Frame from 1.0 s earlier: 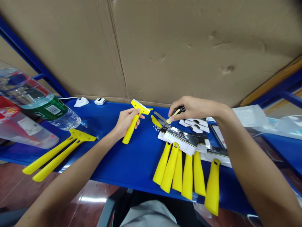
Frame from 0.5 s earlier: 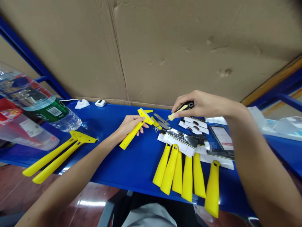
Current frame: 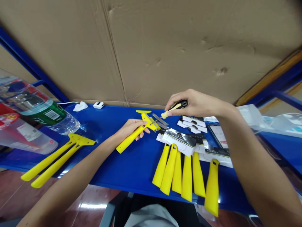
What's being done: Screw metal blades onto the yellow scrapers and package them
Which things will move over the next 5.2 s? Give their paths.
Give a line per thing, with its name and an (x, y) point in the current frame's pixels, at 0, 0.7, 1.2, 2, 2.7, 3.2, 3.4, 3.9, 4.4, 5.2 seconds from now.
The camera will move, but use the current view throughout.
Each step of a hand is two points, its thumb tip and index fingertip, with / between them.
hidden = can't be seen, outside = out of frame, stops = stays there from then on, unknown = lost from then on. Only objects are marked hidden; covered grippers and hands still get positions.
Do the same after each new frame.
black and yellow screwdriver: (170, 111) (170, 111) (170, 112) (171, 113) (170, 115) (175, 104) (170, 104) (163, 109) stops
left hand: (147, 121)/(149, 126) (148, 121)/(149, 126) (151, 125)/(147, 128) (148, 123)/(144, 123) (150, 124)/(146, 127) (152, 129)/(149, 132) (153, 131)/(150, 134) (154, 129)/(151, 133) (154, 128)/(150, 134) (151, 121)/(151, 133)
right hand: (167, 116)/(166, 114) (167, 116)/(166, 113) (169, 117)/(167, 113) (167, 116)/(171, 114) (166, 119)/(169, 117) (171, 108)/(173, 105) (166, 109)/(168, 106) (161, 114)/(161, 110) stops

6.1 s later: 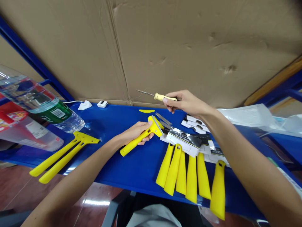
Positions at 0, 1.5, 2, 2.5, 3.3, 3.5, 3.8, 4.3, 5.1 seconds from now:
yellow scraper with metal blade: (144, 135) (145, 134) (154, 123) (155, 119) (128, 115) (130, 118) (134, 120) (135, 120) (140, 123)
black and yellow screwdriver: (161, 98) (154, 107) (160, 101) (162, 97) (178, 96) (180, 104) (177, 113) (175, 114) (188, 99)
left hand: (154, 122)/(154, 133) (155, 120)/(154, 134) (151, 132)/(160, 129) (151, 131)/(160, 127) (133, 109)/(129, 102) (134, 111)/(131, 103) (138, 112)/(137, 104) (140, 113)/(137, 105) (146, 116)/(146, 111)
right hand: (161, 100)/(164, 107) (154, 123)/(159, 116) (157, 116)/(162, 110) (158, 113)/(165, 107) (176, 98)/(178, 99) (177, 109)/(179, 106) (174, 118)/(176, 115) (172, 119)/(173, 116) (185, 101)/(185, 101)

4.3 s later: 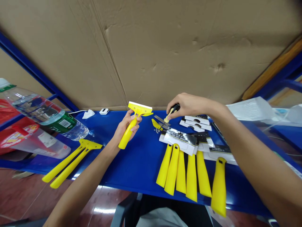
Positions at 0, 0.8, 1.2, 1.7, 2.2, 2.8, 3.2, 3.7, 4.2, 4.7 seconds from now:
yellow scraper with metal blade: (133, 124) (138, 126) stops
black and yellow screwdriver: (170, 115) (177, 100) (174, 102) (174, 102) (174, 101) (171, 104) (170, 104) (169, 104) (168, 106) (161, 108)
left hand: (136, 117)/(134, 110) (143, 119)/(143, 114) (145, 120)/(144, 117) (145, 122)/(145, 118) (142, 120)/(140, 117) (143, 120)/(142, 116) stops
right hand: (167, 120)/(168, 117) (173, 103)/(176, 102) (170, 102)/(173, 104) (169, 101)/(174, 104) (170, 101)/(174, 102) (167, 105)/(170, 105) (166, 105)/(171, 106) (165, 107)/(169, 107) (163, 109)/(166, 108) (157, 109)/(157, 106)

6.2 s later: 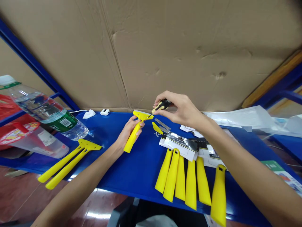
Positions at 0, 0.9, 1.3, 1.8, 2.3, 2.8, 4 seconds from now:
right hand: (156, 112)/(157, 106) (156, 112)/(160, 105) (155, 114)/(153, 106) (154, 113)/(154, 109) (158, 113)/(160, 109) (160, 112)/(159, 108) (158, 113)/(159, 113)

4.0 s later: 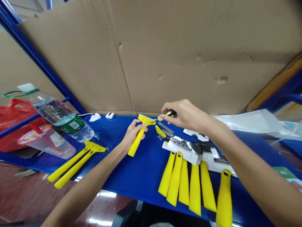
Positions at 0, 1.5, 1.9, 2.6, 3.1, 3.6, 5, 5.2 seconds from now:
black and yellow screwdriver: (164, 115) (164, 119) (166, 117) (166, 118) stops
right hand: (161, 117)/(162, 116) (162, 121)/(163, 119) (162, 122)/(162, 118) (164, 121)/(165, 120) (164, 123)/(166, 119) (165, 125)/(164, 121) (164, 124)/(165, 120) (166, 121)/(168, 122)

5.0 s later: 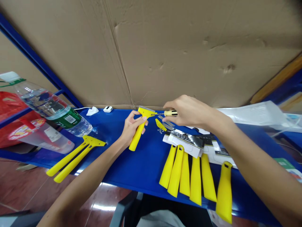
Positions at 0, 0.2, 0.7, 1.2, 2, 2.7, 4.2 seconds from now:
yellow scraper with metal blade: (141, 127) (141, 127) (140, 127) (140, 127) (140, 127) (142, 128) (124, 119)
black and yellow screwdriver: (168, 113) (169, 112) (168, 112) (169, 112) (169, 111) (170, 114) (172, 119)
left hand: (149, 118)/(140, 115) (148, 118)/(140, 115) (148, 118)/(140, 115) (148, 118)/(140, 115) (147, 118)/(140, 115) (149, 120)/(142, 116) (127, 109)/(123, 106)
right hand: (166, 117)/(167, 113) (168, 114)/(170, 115) (167, 113)/(172, 116) (166, 115)/(169, 115) (166, 112)/(172, 117) (169, 117)/(169, 115) (170, 121)/(168, 121)

